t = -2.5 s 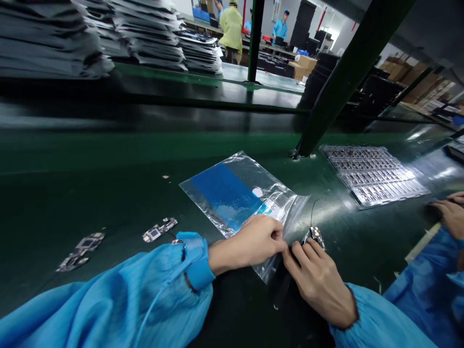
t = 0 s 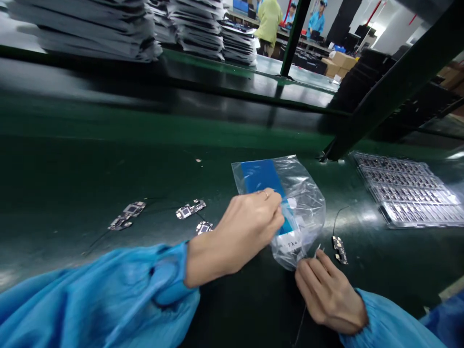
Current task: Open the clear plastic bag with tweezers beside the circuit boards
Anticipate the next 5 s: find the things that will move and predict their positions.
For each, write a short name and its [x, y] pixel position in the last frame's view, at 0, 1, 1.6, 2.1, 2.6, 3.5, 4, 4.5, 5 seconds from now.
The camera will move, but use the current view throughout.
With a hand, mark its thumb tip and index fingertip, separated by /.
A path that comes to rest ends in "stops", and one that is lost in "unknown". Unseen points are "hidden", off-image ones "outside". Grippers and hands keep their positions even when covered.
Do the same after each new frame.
black tweezers: [306, 304] [328, 230] [339, 240] [337, 243] [338, 245] [338, 245] [339, 246] [338, 245] [341, 248]
left hand: [273, 207]/[268, 222] [271, 236]/[283, 231] [275, 244]/[285, 237] [277, 209]/[275, 222] [282, 237]/[273, 241] [282, 247]/[280, 243] unknown
right hand: [305, 281]/[295, 278] [311, 225]/[302, 230] [314, 233]/[306, 232] [318, 235]/[307, 236] [316, 237]/[306, 239] [317, 236]/[307, 238] [317, 235]/[308, 237] [317, 236]/[307, 238] [318, 239]/[308, 241]

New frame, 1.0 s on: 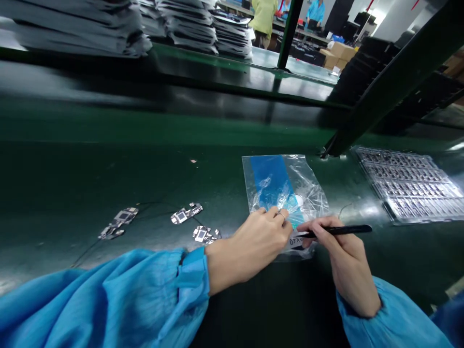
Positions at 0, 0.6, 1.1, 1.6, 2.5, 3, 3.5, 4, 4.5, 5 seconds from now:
clear plastic bag with blue sheets: [284, 200] [283, 198] [284, 203] [276, 211] stops
black tweezers: [332, 231] [344, 242] [342, 245] [343, 247] [342, 247] [344, 247] [343, 246] [346, 249] [350, 256] [356, 256]
left hand: [272, 237]/[284, 231] [276, 245]/[287, 238] [278, 209]/[276, 223] [283, 238]/[274, 242] [284, 248]/[282, 244] unknown
right hand: [313, 226]/[304, 231] [317, 234]/[309, 233] [321, 236]/[309, 237] [319, 238]/[309, 241] [320, 237]/[309, 239] [320, 236]/[310, 238] [320, 237]/[310, 239] [321, 241]/[311, 243] [326, 246]/[315, 246] [332, 246]/[321, 245]

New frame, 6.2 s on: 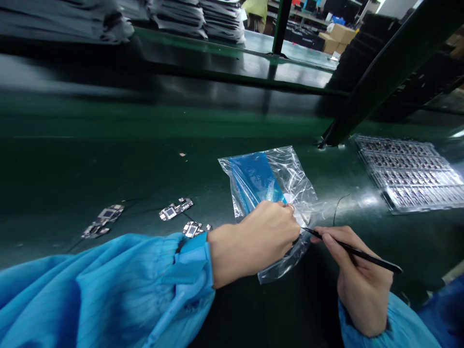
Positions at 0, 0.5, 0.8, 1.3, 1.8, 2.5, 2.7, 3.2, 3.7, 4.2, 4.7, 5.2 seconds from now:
black tweezers: [351, 249] [352, 249] [346, 245] [335, 249] [343, 249] [330, 254] [330, 255] [331, 253] [334, 248] [332, 243] [332, 243] [365, 247]
left hand: [285, 234]/[276, 245] [287, 234]/[277, 245] [286, 229]/[279, 239] [274, 224]/[274, 231] [268, 215]/[269, 228] [259, 223]/[264, 231] [270, 212]/[270, 225] [266, 217]/[266, 229] [272, 235]/[281, 238] [275, 237]/[280, 242] [276, 236]/[280, 243] [279, 240]/[280, 239]
right hand: [325, 238]/[318, 233] [325, 237]/[320, 232] [319, 235]/[313, 230] [309, 242]/[302, 240] [309, 243]/[308, 234] [297, 248]/[292, 237] [298, 248]/[293, 236] [296, 246]/[293, 236] [302, 245]/[299, 236] [302, 242]/[302, 234] [303, 241]/[303, 235] [338, 241]/[342, 238]

